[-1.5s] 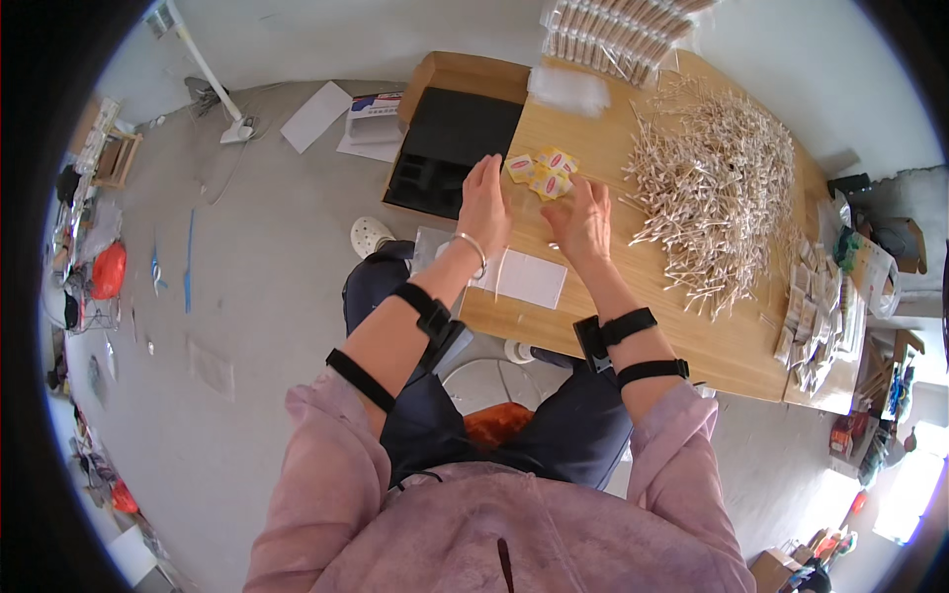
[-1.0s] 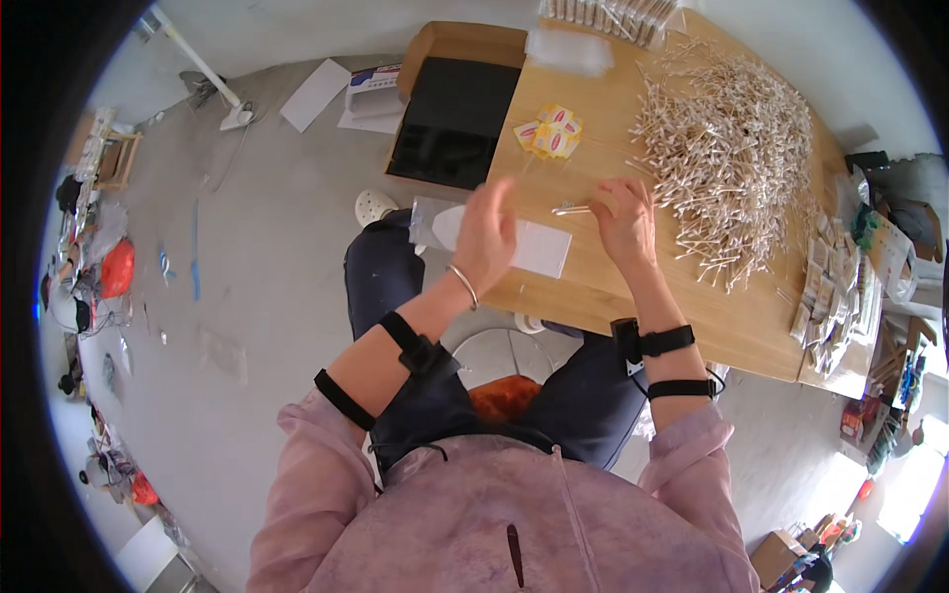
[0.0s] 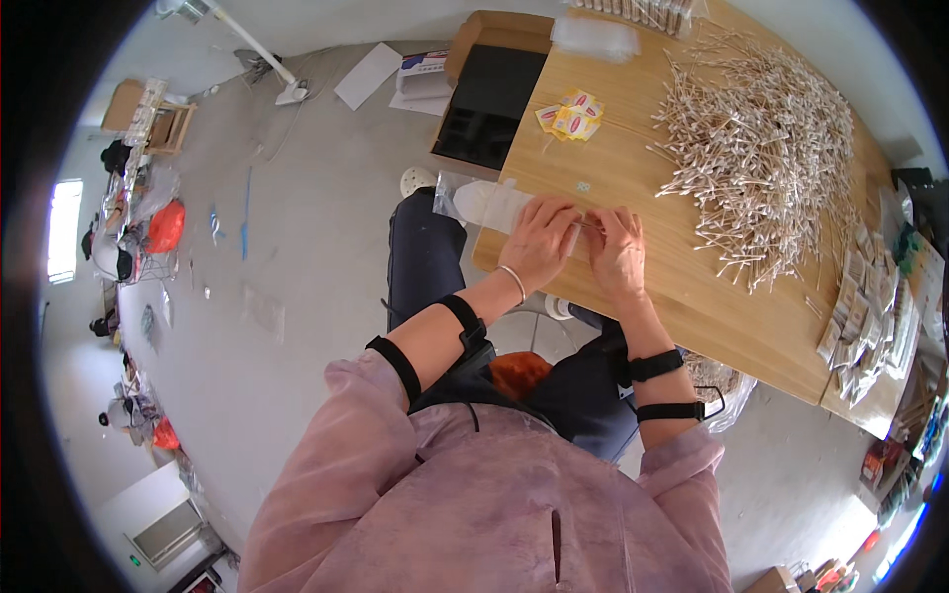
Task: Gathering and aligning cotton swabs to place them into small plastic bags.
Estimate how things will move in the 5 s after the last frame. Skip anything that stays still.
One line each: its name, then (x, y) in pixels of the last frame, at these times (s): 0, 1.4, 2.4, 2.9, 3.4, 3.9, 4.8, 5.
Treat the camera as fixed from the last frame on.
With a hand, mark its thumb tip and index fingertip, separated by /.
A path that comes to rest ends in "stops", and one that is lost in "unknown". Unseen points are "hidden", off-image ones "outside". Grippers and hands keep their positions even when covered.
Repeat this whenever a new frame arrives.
bunch of cotton swabs: (583, 222) (589, 241) (601, 248) (615, 205) (609, 250) stops
left hand: (575, 229)/(575, 215) (579, 243)/(578, 233) (594, 255)/(605, 244) (609, 216)/(614, 174) (600, 263)/(610, 230) (602, 264)/(610, 232) (605, 261)/(604, 205) (607, 258)/(604, 206)
right hand: (594, 231)/(591, 216) (606, 234)/(621, 196) (634, 232)/(636, 223) (657, 244)/(663, 231) (674, 219)/(675, 199) (640, 238)/(646, 223) (649, 247)/(654, 236) (650, 260)/(655, 239)

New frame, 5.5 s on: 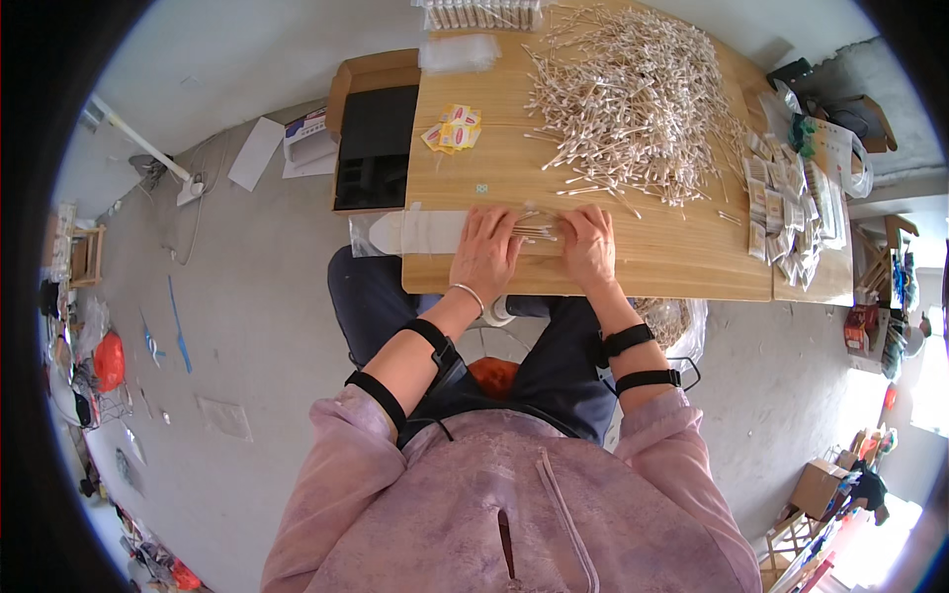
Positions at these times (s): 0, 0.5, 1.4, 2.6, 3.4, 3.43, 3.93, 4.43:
bunch of cotton swabs: (531, 228) (534, 229) (540, 229) (516, 216) (514, 220) (515, 217) (516, 233) (480, 228)
left hand: (520, 240)/(513, 213) (520, 244)/(524, 222) (533, 238)/(526, 191) (528, 229)/(507, 179) (509, 236)/(505, 197) (509, 232)/(505, 193) (510, 252)/(506, 205) (457, 225)/(450, 197)
right hand: (566, 226)/(563, 211) (573, 215)/(572, 206) (565, 232)/(569, 210) (577, 211)/(577, 189) (570, 213)/(569, 201) (572, 215)/(571, 203) (556, 220)/(560, 198) (470, 234)/(491, 184)

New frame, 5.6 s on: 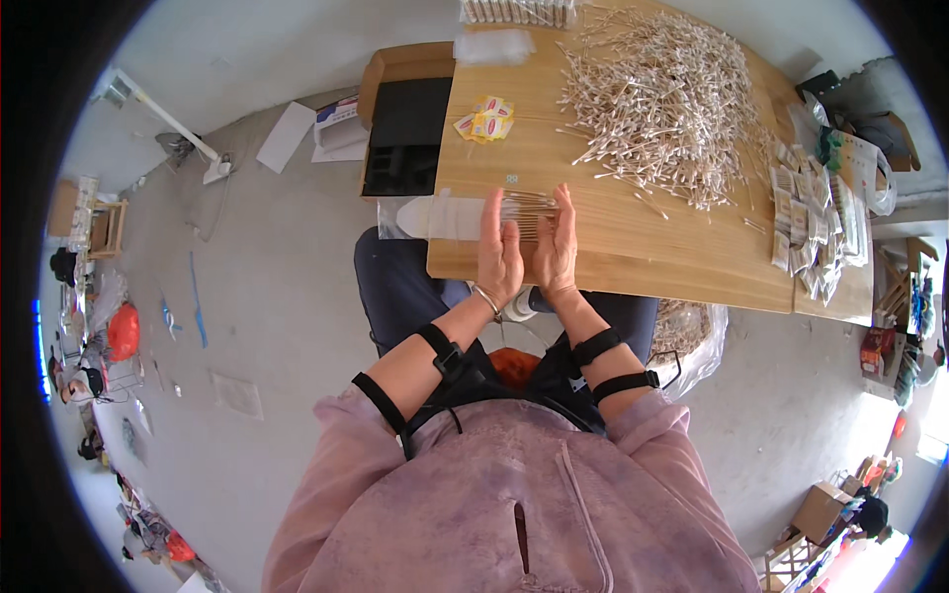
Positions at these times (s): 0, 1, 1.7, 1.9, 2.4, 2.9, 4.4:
left hand: (511, 222)/(498, 191) (486, 192)/(490, 170) (492, 193)/(496, 174) (467, 195)/(478, 174) (495, 191)/(497, 171) (515, 232)/(518, 193) (486, 197)/(489, 173)
right hand: (546, 221)/(558, 190) (532, 205)/(524, 187) (537, 203)/(542, 186) (513, 236)/(536, 187) (535, 202)/(542, 176) (523, 238)/(531, 199) (524, 206)/(533, 178)

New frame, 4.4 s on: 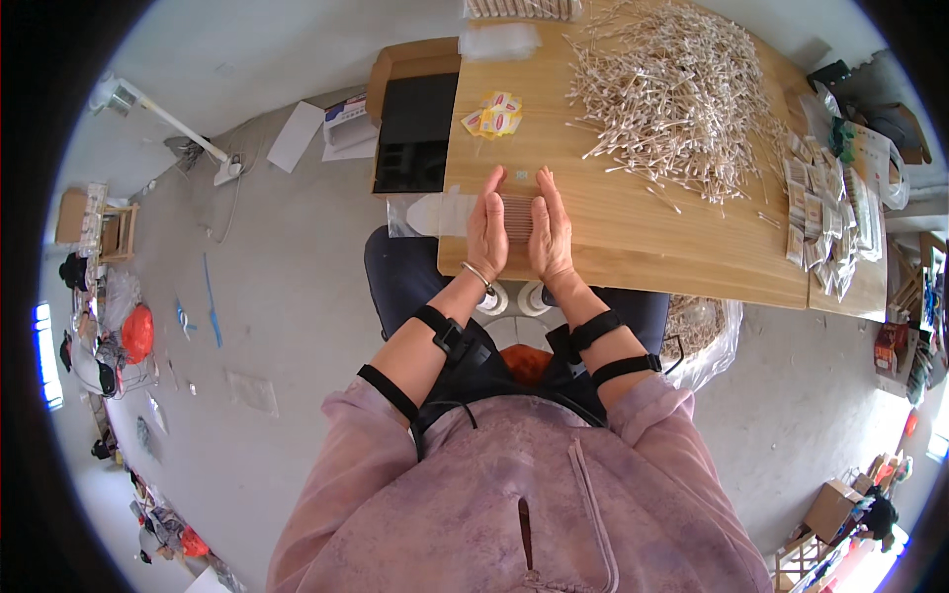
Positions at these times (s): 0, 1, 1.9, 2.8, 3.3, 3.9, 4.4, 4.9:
left hand: (494, 193)/(497, 169) (486, 187)/(505, 171) (493, 206)/(499, 186) (522, 268)/(512, 227) (527, 265)/(511, 221) (530, 254)/(512, 210) (529, 250)/(511, 208) (530, 243)/(511, 203)
right hand: (533, 202)/(542, 173) (536, 219)/(534, 178) (498, 253)/(538, 192) (506, 249)/(540, 193) stops

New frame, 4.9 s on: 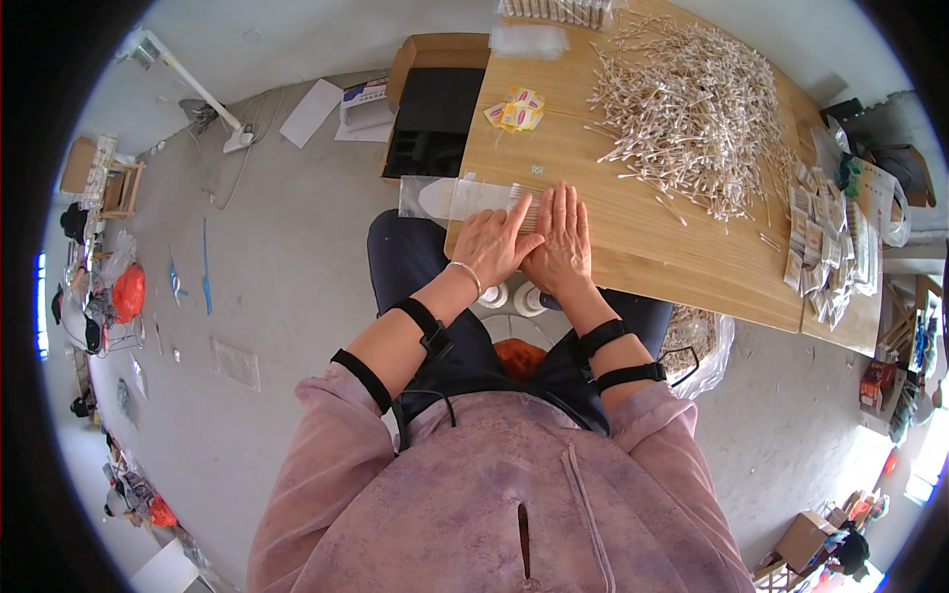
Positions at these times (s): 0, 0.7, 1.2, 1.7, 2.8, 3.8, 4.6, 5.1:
bunch of cotton swabs: (531, 209) (533, 209) (524, 212) (524, 211) (505, 208) (486, 205) (453, 202) (439, 199)
left hand: (539, 238)/(525, 197) (539, 228)/(523, 196) (523, 187)/(521, 180) (508, 200)/(514, 179) (490, 187)/(504, 169) (436, 217)/(450, 168) (435, 206)/(428, 165) (427, 175)/(440, 189)
right hand: (522, 234)/(551, 190) (518, 234)/(551, 190) (502, 245)/(551, 190) (505, 239)/(549, 192) (496, 229)/(523, 192) (476, 234)/(503, 189) (441, 234)/(471, 184) (428, 232)/(459, 178)

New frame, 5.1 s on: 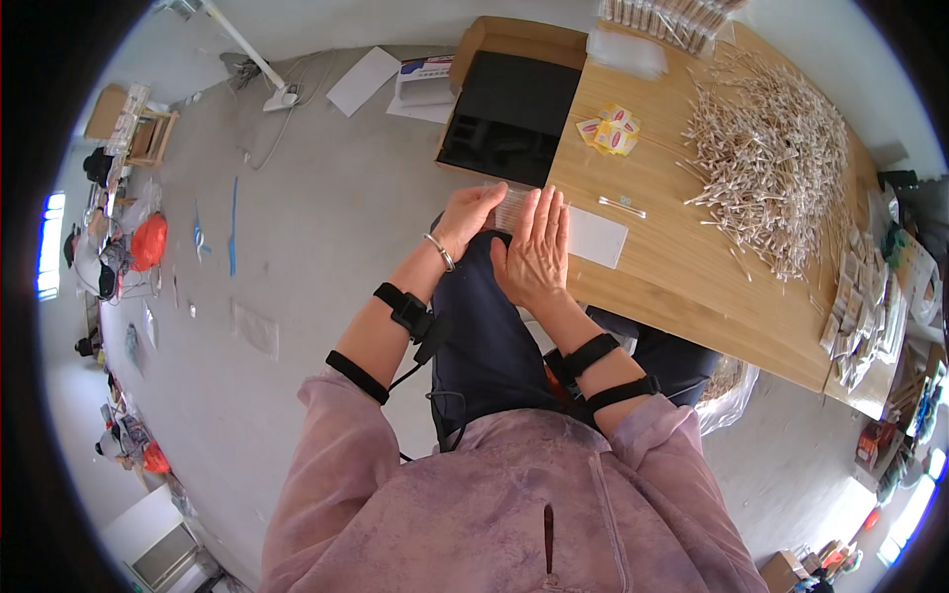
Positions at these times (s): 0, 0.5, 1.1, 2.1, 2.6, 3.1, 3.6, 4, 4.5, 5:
small clear plastic bag: (509, 209) (516, 213) (529, 218) (527, 218) (529, 215) (529, 214) (526, 214) (522, 217) (516, 212) (516, 212)
small yellow label: hidden hidden hidden (624, 143) (566, 208) (552, 220) (538, 218) (527, 218) (518, 214) (518, 214)
pair of cotton swabs: (623, 206) (623, 206) (623, 206) (623, 206) (623, 206) (623, 206) (623, 206) (623, 206) (623, 206) (661, 228)
left hand: (501, 181)/(510, 197) (512, 186)/(513, 201) (511, 189)/(506, 205) (508, 190)/(505, 208) (515, 188)/(509, 205) (518, 187)/(514, 199) (519, 188)/(514, 204) (518, 190)/(516, 204) (504, 175)/(492, 175) (649, 226)/(668, 212)
right hand: (494, 244)/(537, 192) (519, 237)/(548, 188) (623, 165)/(631, 148) (615, 151)/(626, 139) (581, 201)/(580, 201) (561, 208)/(564, 212) (554, 205)/(557, 203) (539, 207)/(544, 202) (608, 216)/(627, 195) (678, 259)/(695, 242)

